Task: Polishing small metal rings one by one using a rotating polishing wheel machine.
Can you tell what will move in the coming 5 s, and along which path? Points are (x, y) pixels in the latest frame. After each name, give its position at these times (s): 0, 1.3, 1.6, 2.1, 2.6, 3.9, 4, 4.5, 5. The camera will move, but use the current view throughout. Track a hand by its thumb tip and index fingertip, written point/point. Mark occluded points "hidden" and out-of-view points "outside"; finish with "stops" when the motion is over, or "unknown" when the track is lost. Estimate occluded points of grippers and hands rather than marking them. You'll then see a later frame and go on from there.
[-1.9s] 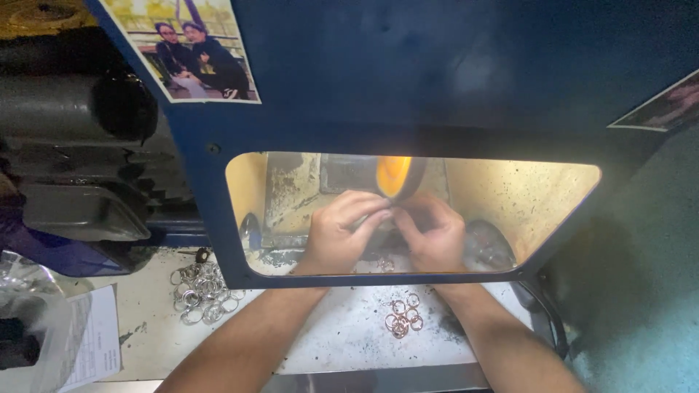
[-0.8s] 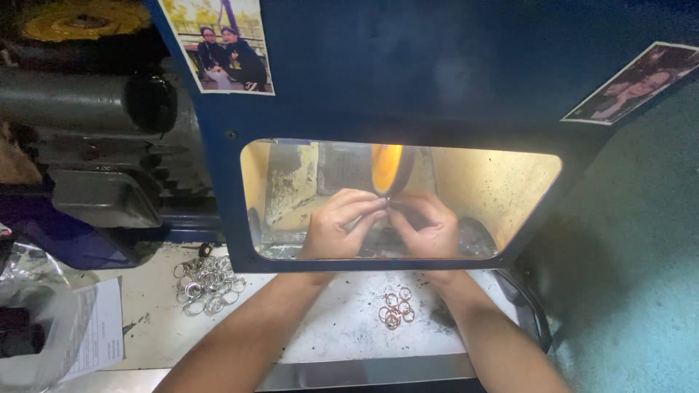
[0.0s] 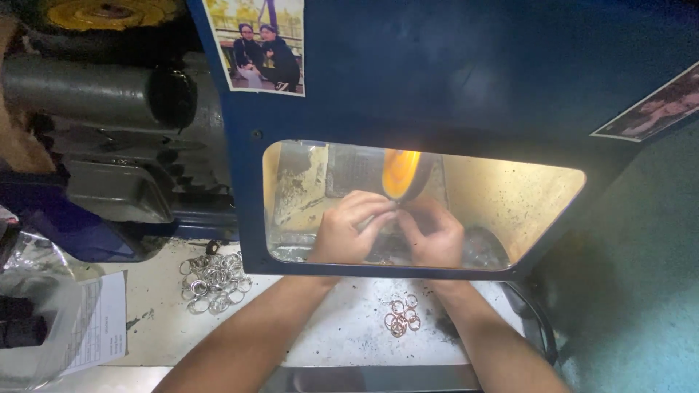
small shiny metal ring: (398, 204) (403, 207) (398, 206) (400, 207) (399, 209) (397, 220) (396, 214) (392, 203) (389, 261)
left hand: (394, 214)/(397, 207) (398, 217)/(402, 210) (394, 213)/(398, 207) (396, 215)/(399, 210) (397, 216)/(400, 212) (393, 222)/(393, 213) (393, 216)/(392, 210) (389, 205)/(389, 200) (380, 203)/(382, 206)
right hand: (398, 210)/(401, 206) (400, 212)/(405, 207) (401, 209)/(402, 205) (401, 211)/(402, 208) (397, 214)/(400, 210) (396, 222)/(395, 219) (397, 218)/(395, 208) (392, 205)/(390, 205) (393, 259)/(388, 256)

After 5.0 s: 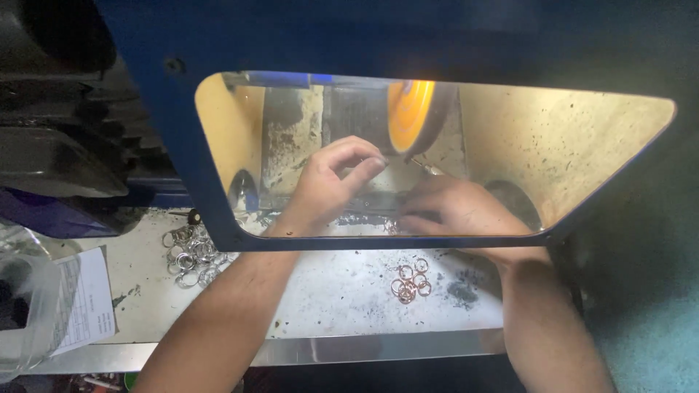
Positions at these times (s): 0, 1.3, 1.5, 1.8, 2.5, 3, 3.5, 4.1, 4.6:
small shiny metal ring: (421, 265) (407, 183) (405, 184) (405, 182) (405, 180) (407, 181) (405, 180) (405, 186) (404, 178)
left hand: (382, 159)/(385, 162) (400, 190)/(403, 179) (397, 188)/(401, 178) (393, 188)/(400, 177) (398, 186)/(400, 172) (400, 190)/(406, 166) (401, 190)/(404, 168) (403, 198)/(405, 175) (397, 184)/(400, 170)
right hand: (398, 224)/(393, 219) (410, 193)/(418, 178) (407, 188)/(412, 174) (411, 186)/(412, 175) (413, 189)/(414, 178) (405, 186)/(404, 178) (402, 180)/(399, 180) (397, 182)/(396, 183) (413, 174)/(412, 165)

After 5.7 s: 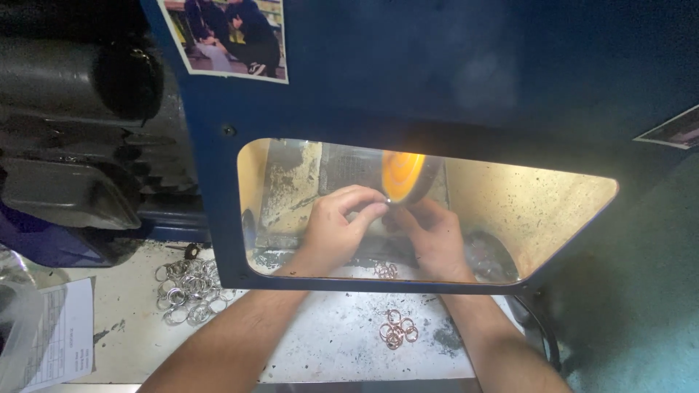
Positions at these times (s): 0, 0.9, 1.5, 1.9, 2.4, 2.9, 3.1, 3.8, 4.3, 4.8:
small shiny metal ring: (390, 203) (388, 199) (395, 207) (389, 200) (397, 213) (393, 204) (389, 201) (398, 217) (391, 205) (395, 223)
left hand: (387, 204)/(388, 199) (382, 198)/(388, 196) (389, 208)/(393, 206) (382, 203)/(388, 201) (388, 214)/(396, 211) (385, 202)/(390, 200) (383, 201)/(388, 199) (391, 217)/(394, 212) (387, 204)/(391, 204) (389, 218)/(394, 216)
right hand: (388, 206)/(388, 203) (382, 201)/(388, 199) (391, 204)/(388, 207) (388, 207)/(387, 203) (398, 216)/(398, 214) (390, 205)/(388, 203) (386, 206)/(387, 201) (399, 217)/(404, 213) (391, 208)/(388, 205) (399, 229)/(402, 221)

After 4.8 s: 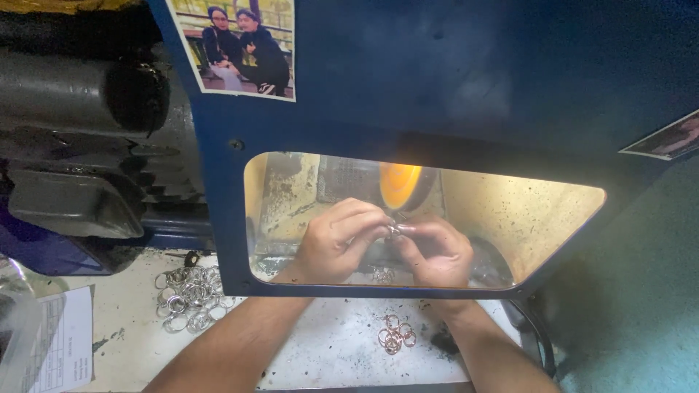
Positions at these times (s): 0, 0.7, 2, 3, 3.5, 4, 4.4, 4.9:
right hand: (397, 235)/(400, 227) (385, 236)/(392, 224) (396, 222)/(399, 220) stops

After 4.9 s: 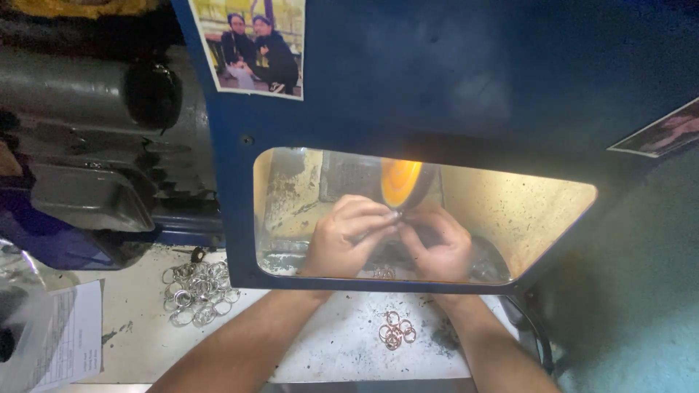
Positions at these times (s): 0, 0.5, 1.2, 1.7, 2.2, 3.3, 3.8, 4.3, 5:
small shiny metal ring: (400, 216) (399, 215) (403, 215) (396, 216) (399, 215) (394, 218) (389, 207) (394, 219) (387, 207)
left hand: (394, 225)/(396, 219) (391, 222)/(395, 217) (395, 227)/(401, 221) (392, 222)/(395, 217) (393, 222)/(398, 216) (390, 222)/(390, 216) (384, 207)/(386, 203) (389, 223)/(391, 217) (384, 210)/(388, 204)
right hand: (398, 220)/(401, 218) (397, 220)/(400, 217) (398, 223)/(405, 217) (391, 219)/(395, 216) (395, 220)/(400, 217) (393, 222)/(392, 216) (380, 211)/(383, 210) (400, 217)/(399, 211) (380, 204)/(386, 203)

